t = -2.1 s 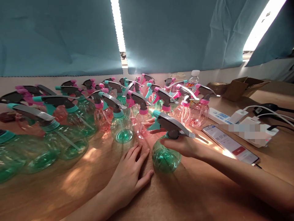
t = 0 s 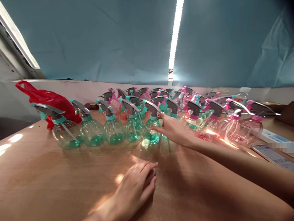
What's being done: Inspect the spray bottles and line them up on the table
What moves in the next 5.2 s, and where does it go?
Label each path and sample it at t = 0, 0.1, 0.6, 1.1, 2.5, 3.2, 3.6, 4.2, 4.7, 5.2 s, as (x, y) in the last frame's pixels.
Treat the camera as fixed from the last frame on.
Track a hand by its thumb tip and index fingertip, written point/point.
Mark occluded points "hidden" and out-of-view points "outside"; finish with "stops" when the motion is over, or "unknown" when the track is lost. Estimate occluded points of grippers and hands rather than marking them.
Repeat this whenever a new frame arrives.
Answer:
green spray bottle with teal trigger: (170, 118) (170, 118) (170, 118) (170, 118) (216, 157) (225, 151) (223, 147) stops
left hand: (152, 177)/(158, 168) (152, 178)/(158, 167) (152, 175)/(157, 165) (152, 171)/(156, 162) (234, 181)/(214, 145) (218, 171)/(211, 146) (203, 164)/(200, 149) stops
right hand: (151, 128)/(157, 117) (150, 127)/(157, 116) (153, 128)/(158, 115) (172, 105)/(176, 101) (249, 163)/(229, 134) (225, 128)/(219, 127) (223, 125)/(228, 130) (224, 125)/(228, 131) (226, 127)/(218, 125) (225, 128)/(217, 121)

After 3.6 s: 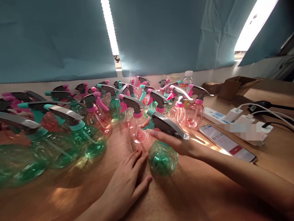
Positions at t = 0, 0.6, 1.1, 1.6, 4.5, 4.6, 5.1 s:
right hand: (149, 134)/(158, 136) (151, 132)/(160, 137) (152, 135)/(149, 131) (152, 137)/(148, 126) unknown

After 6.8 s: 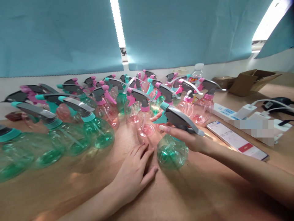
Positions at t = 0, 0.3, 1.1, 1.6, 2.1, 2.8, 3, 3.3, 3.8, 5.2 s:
right hand: (160, 128)/(158, 125) (162, 127)/(166, 130) (161, 128)/(160, 125) (162, 129)/(159, 122) (162, 129)/(159, 121) (160, 128)/(161, 126) (162, 128)/(166, 129) (164, 126)/(170, 129) (162, 128)/(161, 127) (160, 136)/(162, 139)

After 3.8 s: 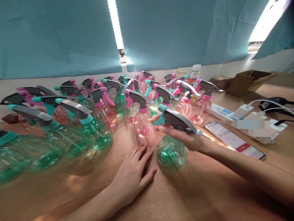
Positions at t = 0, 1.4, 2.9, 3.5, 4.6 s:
green spray bottle with teal trigger: (172, 147) (167, 148) (169, 153) (170, 154) (120, 127)
left hand: (154, 168)/(154, 151) (154, 169)/(153, 154) (154, 167)/(154, 154) (136, 181)/(137, 163) (114, 203)/(124, 186)
right hand: (160, 130)/(159, 129) (158, 137)/(160, 140) (158, 140)/(151, 130) (170, 170)/(169, 134) (119, 134)/(122, 117)

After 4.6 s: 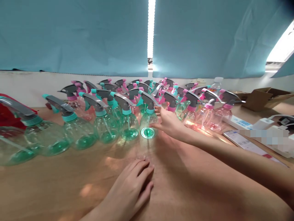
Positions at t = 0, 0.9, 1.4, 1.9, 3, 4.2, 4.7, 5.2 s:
pink spray bottle with pink trigger: (170, 114) (170, 114) (171, 120) (207, 149) (214, 138) (207, 136) stops
left hand: (148, 181)/(155, 169) (149, 180)/(156, 169) (155, 155)/(157, 147) (216, 170)/(201, 135) (183, 161)/(178, 145) stops
right hand: (149, 126)/(152, 111) (177, 117)/(179, 109) (168, 118)/(171, 114) (215, 150)/(212, 141) (205, 117)/(212, 122) (199, 124)/(192, 109) (202, 125)/(191, 108) (204, 126)/(196, 118)

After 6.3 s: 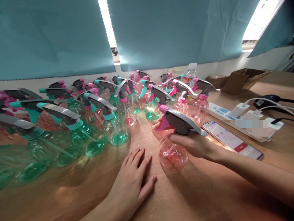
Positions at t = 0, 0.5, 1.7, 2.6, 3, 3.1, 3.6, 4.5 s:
right hand: (171, 137)/(160, 131) (172, 138)/(156, 125) (170, 137)/(154, 125) (170, 137)/(158, 129) (171, 137)/(158, 127) (172, 136)/(163, 129) (173, 136)/(168, 129) (166, 138)/(150, 118)

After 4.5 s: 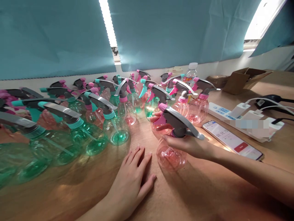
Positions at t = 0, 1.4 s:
right hand: (166, 138)/(150, 117) (165, 141)/(159, 133)

